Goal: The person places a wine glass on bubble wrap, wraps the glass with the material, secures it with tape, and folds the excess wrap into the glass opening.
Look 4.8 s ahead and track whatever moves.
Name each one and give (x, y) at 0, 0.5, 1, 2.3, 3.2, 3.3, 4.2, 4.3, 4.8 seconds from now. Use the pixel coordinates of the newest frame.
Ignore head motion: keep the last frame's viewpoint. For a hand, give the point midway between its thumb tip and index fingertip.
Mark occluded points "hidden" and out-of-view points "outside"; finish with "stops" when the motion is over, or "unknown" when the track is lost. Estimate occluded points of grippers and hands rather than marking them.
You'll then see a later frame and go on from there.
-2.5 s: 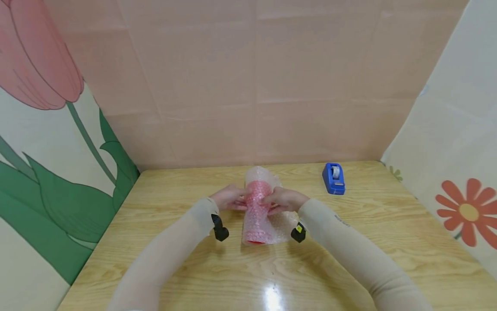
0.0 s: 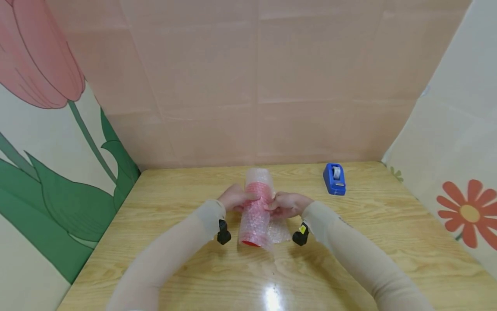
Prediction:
left hand: (264, 199) (263, 199) (263, 199) (259, 198) (254, 197) (253, 197) (259, 197) stops

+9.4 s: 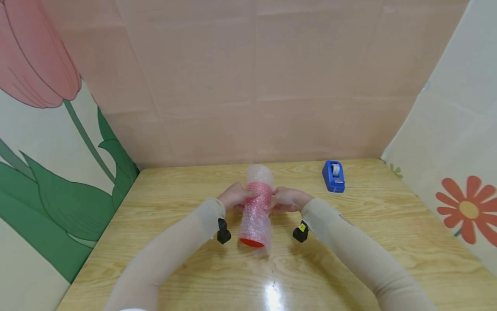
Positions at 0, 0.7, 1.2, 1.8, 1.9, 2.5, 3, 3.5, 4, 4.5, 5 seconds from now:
left hand: (265, 196) (264, 196) (262, 195) (257, 198) (258, 198) (257, 197) (252, 198) (255, 197) (264, 197) stops

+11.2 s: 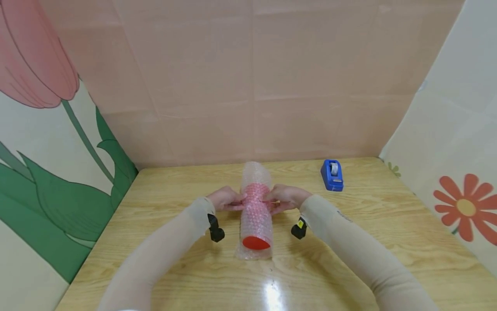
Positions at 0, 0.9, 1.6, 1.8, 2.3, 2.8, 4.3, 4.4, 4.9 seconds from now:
left hand: (255, 198) (254, 198) (265, 196) (265, 197) (265, 196) (262, 198) (253, 198) (256, 197) (264, 195)
right hand: (272, 202) (271, 204) (282, 202) (281, 204) (276, 200) (276, 201) (269, 203) (271, 204) (280, 201)

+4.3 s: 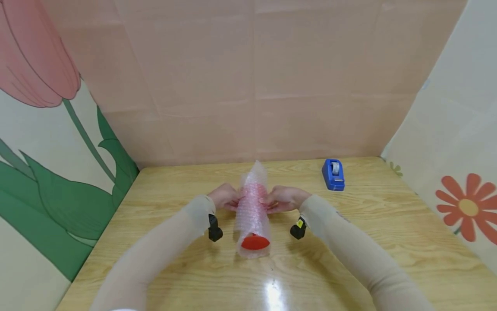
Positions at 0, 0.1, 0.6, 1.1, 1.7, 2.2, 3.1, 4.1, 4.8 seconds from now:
left hand: (254, 197) (256, 197) (265, 194) (266, 195) (267, 196) stops
right hand: (270, 203) (272, 203) (281, 200) (279, 203) stops

